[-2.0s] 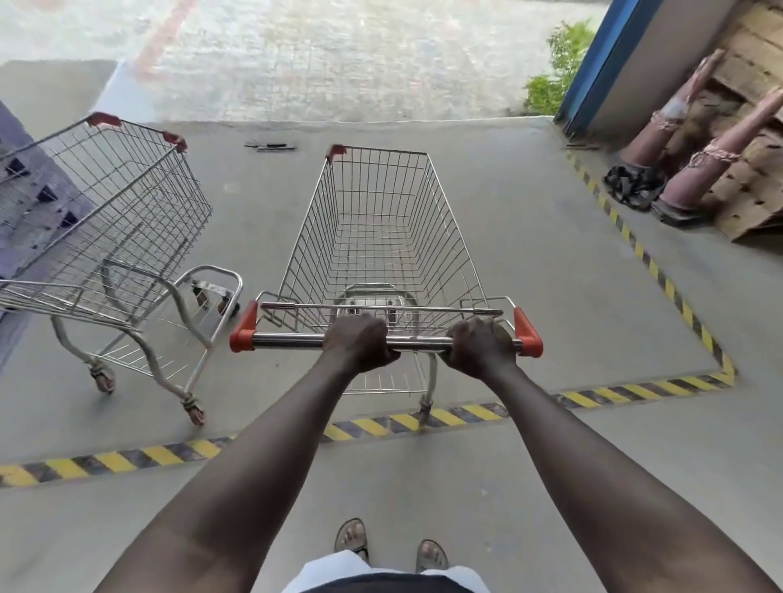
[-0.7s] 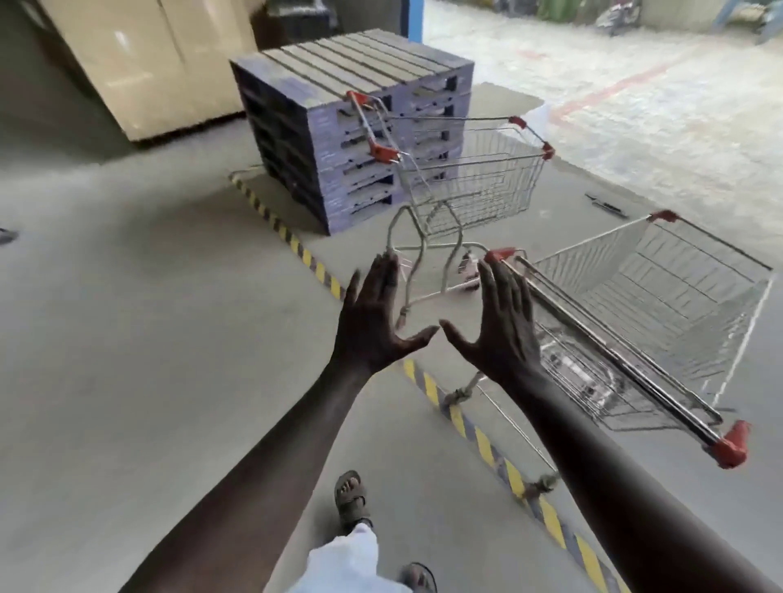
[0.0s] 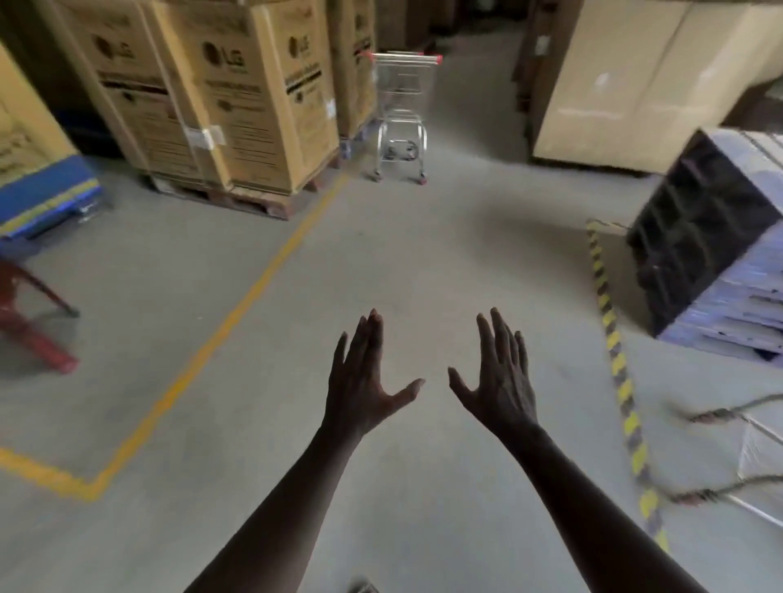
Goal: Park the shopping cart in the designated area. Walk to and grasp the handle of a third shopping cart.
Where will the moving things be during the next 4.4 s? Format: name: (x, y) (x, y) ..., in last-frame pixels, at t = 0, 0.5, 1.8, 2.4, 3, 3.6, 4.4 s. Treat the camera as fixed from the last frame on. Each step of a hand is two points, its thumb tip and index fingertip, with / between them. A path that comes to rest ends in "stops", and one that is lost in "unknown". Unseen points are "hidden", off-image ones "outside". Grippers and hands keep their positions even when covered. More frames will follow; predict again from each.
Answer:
left hand: (422, 378)/(375, 318) (339, 292)/(302, 247) (285, 110)/(276, 95) (325, 71)/(323, 69) (365, 46)/(364, 54) (399, 62)/(398, 58) (404, 66)/(397, 66)
right hand: (452, 373)/(484, 320) (373, 290)/(393, 247) (323, 122)/(334, 98) (358, 77)/(361, 70) (391, 50)/(390, 50) (415, 64)/(418, 64) (421, 62)/(424, 64)

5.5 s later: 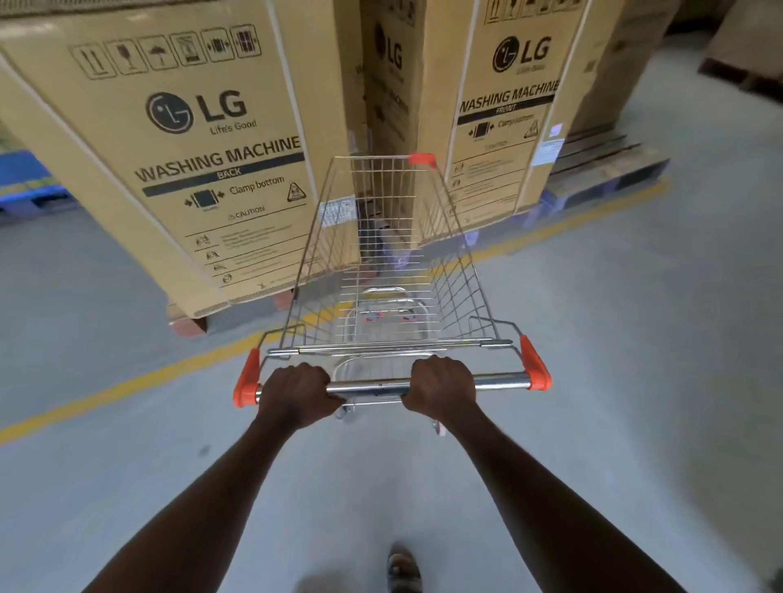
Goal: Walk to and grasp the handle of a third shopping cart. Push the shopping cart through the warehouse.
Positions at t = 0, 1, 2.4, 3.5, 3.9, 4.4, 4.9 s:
wire shopping cart with one red front-right corner: (391, 281) (310, 363) outside outside outside outside outside
left hand: (337, 394)/(319, 393) outside outside outside outside outside outside
right hand: (415, 391)/(421, 382) (333, 591)/(353, 555) outside outside outside outside outside

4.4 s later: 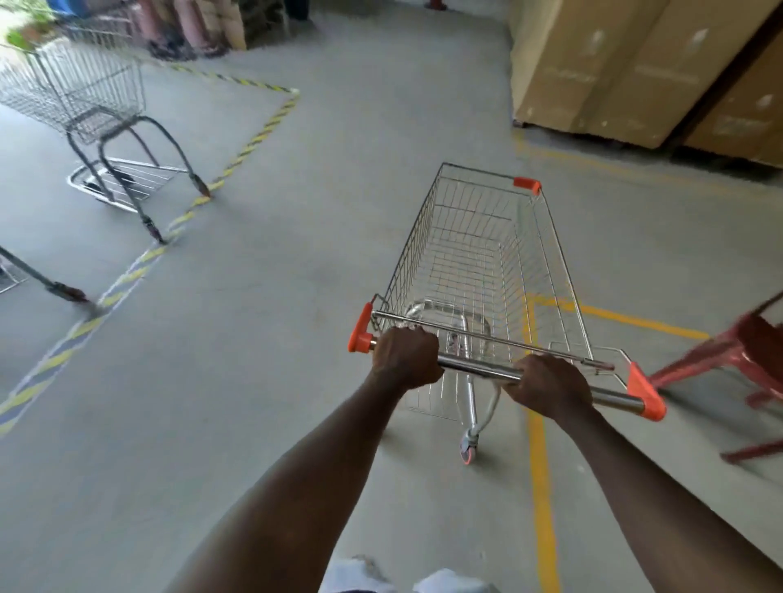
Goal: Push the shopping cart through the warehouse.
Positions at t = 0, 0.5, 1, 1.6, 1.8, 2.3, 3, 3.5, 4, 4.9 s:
wire shopping cart with one red front-right corner: (480, 281) (461, 140) (434, 76) (394, 26) (378, 12) outside outside outside outside outside
left hand: (435, 357)/(422, 351) (436, 204)/(422, 207) (423, 128)/(414, 133) (394, 73)/(388, 78) (383, 58)/(377, 64) (340, 37)/(337, 42) (275, 5)/(273, 10) outside outside outside
right hand: (496, 377)/(517, 376) (481, 214)/(491, 214) (460, 132)/(465, 134) (421, 72)/(426, 75) (404, 58)/(409, 62) (358, 34)/(359, 38) (291, 5)/(292, 7) outside outside outside

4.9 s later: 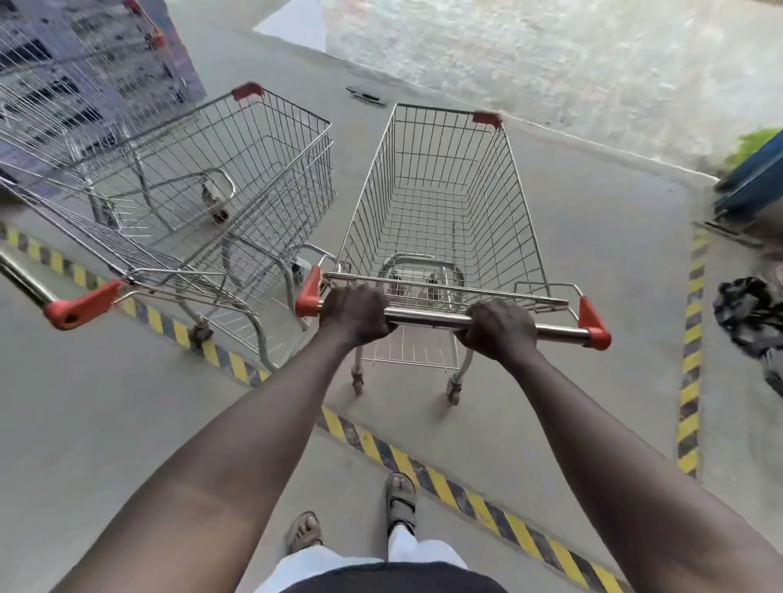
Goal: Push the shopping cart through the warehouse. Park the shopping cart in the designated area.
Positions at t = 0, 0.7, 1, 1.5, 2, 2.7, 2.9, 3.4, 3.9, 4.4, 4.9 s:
wire shopping cart with one red front-right corner: (434, 226) (457, 249) (457, 249) hidden hidden hidden hidden hidden hidden hidden hidden
left hand: (389, 318)/(374, 317) (257, 317)/(220, 298) outside outside unknown
right hand: (459, 323)/(475, 325) (336, 306)/(342, 241) (173, 409)/(124, 345) outside unknown

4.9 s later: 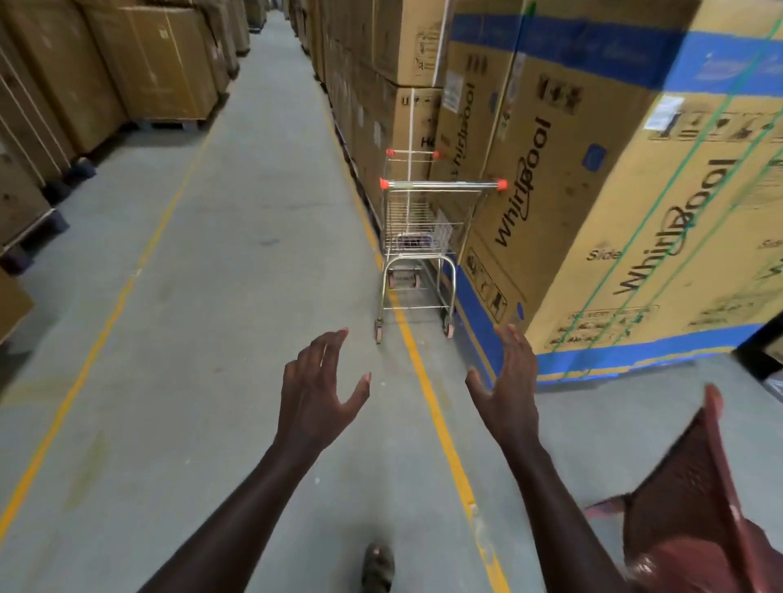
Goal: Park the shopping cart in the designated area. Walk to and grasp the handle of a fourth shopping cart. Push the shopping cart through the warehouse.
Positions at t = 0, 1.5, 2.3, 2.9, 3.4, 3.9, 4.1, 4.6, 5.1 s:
wire shopping cart with two red front corners: (422, 230) (422, 230) (419, 228) (408, 249) (413, 303) (429, 383) (425, 426) (379, 538) outside
left hand: (366, 373)/(344, 333) (417, 193)/(420, 172) (386, 194)/(374, 200) (317, 200)/(312, 205) (278, 229)/(292, 235) (265, 259)/(286, 257) (266, 278)/(291, 272) (269, 319)/(308, 311) (255, 411)/(308, 394)
right hand: (472, 369)/(497, 327) (442, 201)/(453, 172) (435, 210)/(445, 214) (359, 232)/(372, 240) (303, 275)/(316, 293) (256, 320)/(258, 344) (241, 335)/(232, 365) (209, 378)/(181, 404) (164, 500)/(123, 533)

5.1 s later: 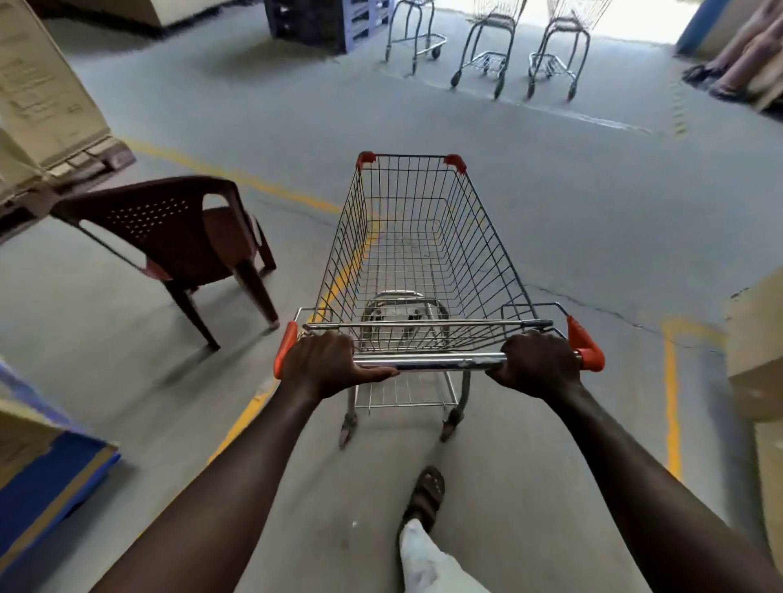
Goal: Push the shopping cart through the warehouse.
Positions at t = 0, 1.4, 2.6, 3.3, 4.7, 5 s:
wire shopping cart with two red front corners: (414, 267) (557, 58) outside outside outside outside
left hand: (395, 374)/(338, 371) (531, 123)/(493, 129) (615, 41)/(582, 54) (642, 24)/(616, 30) outside outside
right hand: (486, 361)/(517, 363) (578, 140)/(600, 147) (647, 53)/(662, 68) (674, 40)/(686, 45) outside/(767, 4) outside

